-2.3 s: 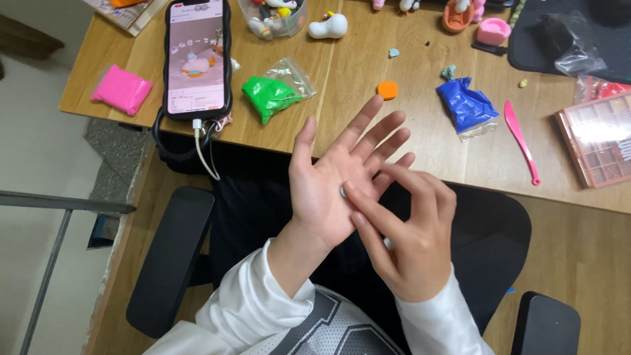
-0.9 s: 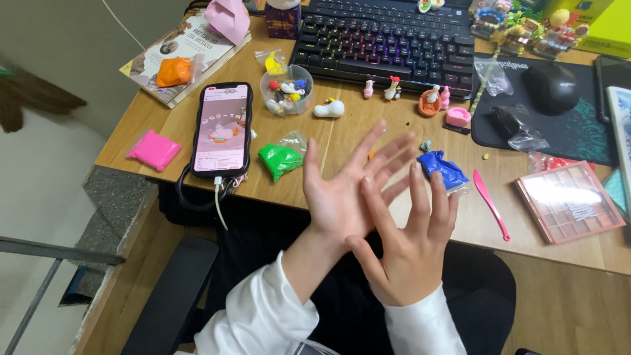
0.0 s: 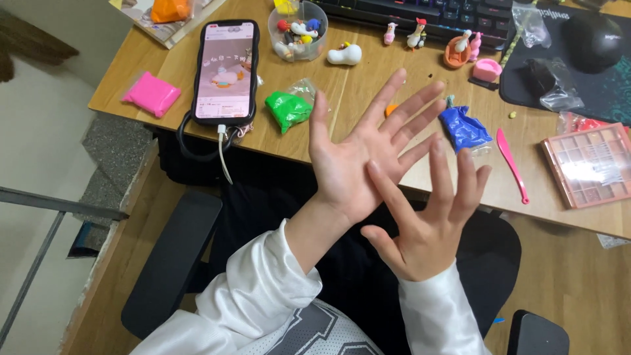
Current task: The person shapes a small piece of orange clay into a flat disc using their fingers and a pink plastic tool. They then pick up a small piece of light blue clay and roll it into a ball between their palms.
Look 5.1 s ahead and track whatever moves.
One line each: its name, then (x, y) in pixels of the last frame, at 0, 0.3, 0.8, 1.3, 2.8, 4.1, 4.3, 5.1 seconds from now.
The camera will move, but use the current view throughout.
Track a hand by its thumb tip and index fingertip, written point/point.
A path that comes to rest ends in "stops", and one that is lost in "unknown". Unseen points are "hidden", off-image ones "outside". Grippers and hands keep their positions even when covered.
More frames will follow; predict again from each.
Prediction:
small light blue clay piece: hidden (371, 171) (366, 179) (372, 199) (388, 209) (389, 206) (387, 209) (390, 203)
left hand: (318, 92)/(407, 70) (320, 102)/(405, 80) (309, 103)/(395, 80) (331, 130)/(407, 114) (391, 210)/(403, 198) (393, 220)/(394, 192) (393, 213)/(398, 199) (396, 206)/(397, 191)
right hand: (364, 233)/(373, 167) (357, 238)/(364, 175) (378, 234)/(372, 186) (376, 197)/(375, 191) (392, 214)/(381, 209) (389, 211)/(380, 213) (390, 215)/(382, 208) (396, 212)/(387, 198)

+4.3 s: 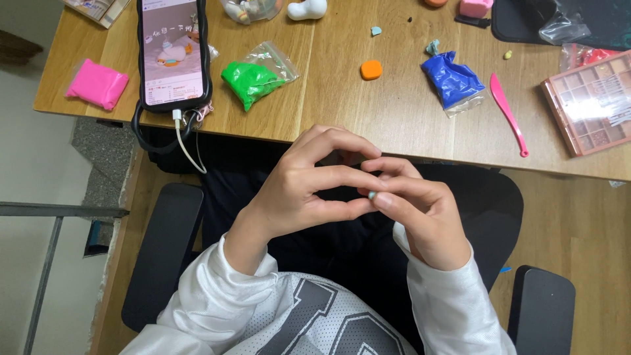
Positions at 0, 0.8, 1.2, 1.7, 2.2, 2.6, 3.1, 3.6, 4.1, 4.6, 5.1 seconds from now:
small light blue clay piece: (372, 195) (374, 188) (369, 204) (369, 197) (369, 190) (371, 190) (369, 188) (368, 187) (367, 168) (355, 180) (380, 201)
left hand: (378, 201)/(381, 185) (381, 191)/(380, 174) (376, 215)/(382, 195) (379, 198)/(376, 183) (375, 195)/(377, 180) (374, 195)/(375, 181) (381, 195)/(384, 182) (374, 191)/(374, 176) (373, 174)/(375, 154) (365, 186)/(359, 171) (377, 201)/(386, 192)
right hand: (378, 199)/(368, 193) (383, 197)/(372, 181) (373, 209)/(371, 204) (372, 196)/(368, 195) (376, 191)/(372, 192) (396, 187)/(377, 190) (374, 194)/(370, 191) (410, 177)/(379, 175) (508, 143)/(501, 175) (510, 148)/(495, 167) (377, 207)/(368, 217)

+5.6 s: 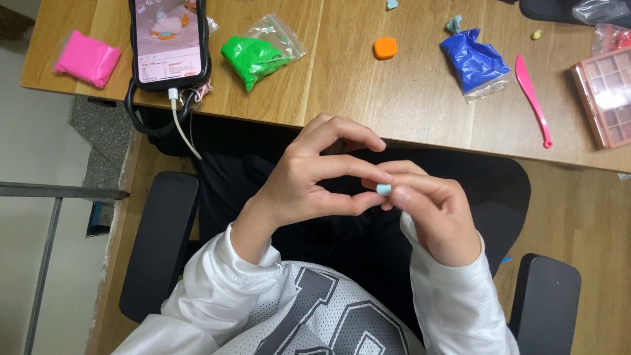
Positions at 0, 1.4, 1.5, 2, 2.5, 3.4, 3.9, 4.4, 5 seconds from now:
small light blue clay piece: (384, 189) (350, 161) (353, 164) (360, 171) (361, 177) (364, 174) (354, 172) (361, 175) (364, 177)
left hand: (385, 195)/(387, 178) (352, 168)/(350, 152) (355, 173)/(354, 154) (358, 181)/(363, 159) (360, 185)/(364, 164) (368, 179)/(373, 163) (364, 181)/(359, 163) (366, 182)/(370, 157) (367, 188)/(366, 167)
right hand: (394, 192)/(376, 199) (381, 166)/(366, 166) (374, 171)/(363, 169) (378, 173)/(368, 192) (369, 181)/(366, 181) (371, 177)/(364, 179) (386, 173)/(365, 171) (367, 179)/(363, 177) (366, 181)/(363, 181)

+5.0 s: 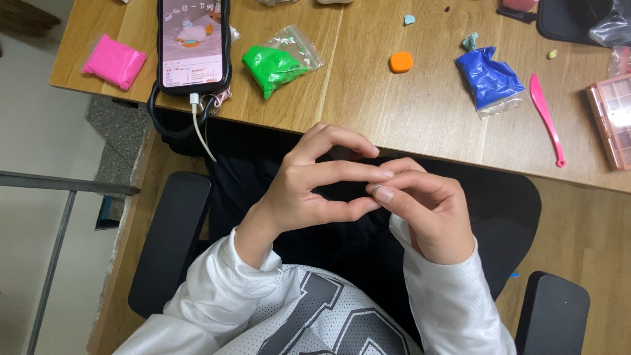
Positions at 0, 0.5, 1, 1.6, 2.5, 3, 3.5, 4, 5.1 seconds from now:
right hand: (378, 192)/(374, 192) (390, 189)/(382, 188) (379, 194)/(373, 192) (404, 191)/(381, 187) (393, 197)/(381, 191) (382, 198)/(373, 197) (401, 191)/(381, 192) (391, 198)/(375, 196) (393, 194)/(384, 205)

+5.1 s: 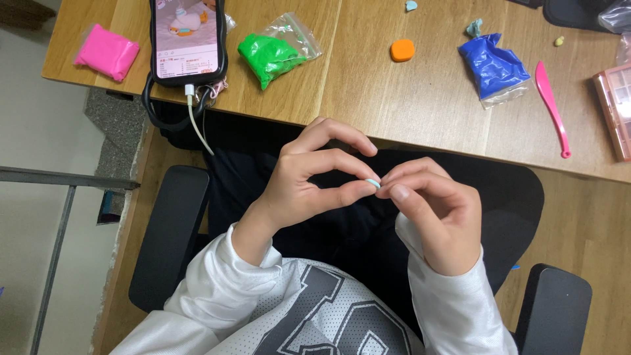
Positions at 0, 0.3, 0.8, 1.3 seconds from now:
left hand: (372, 185)/(373, 181) (372, 179)/(371, 175) (358, 175)/(374, 178) (366, 191)/(383, 202)
right hand: (393, 186)/(384, 198) (368, 191)/(391, 159) (370, 192)/(382, 172) (365, 199)/(375, 179)

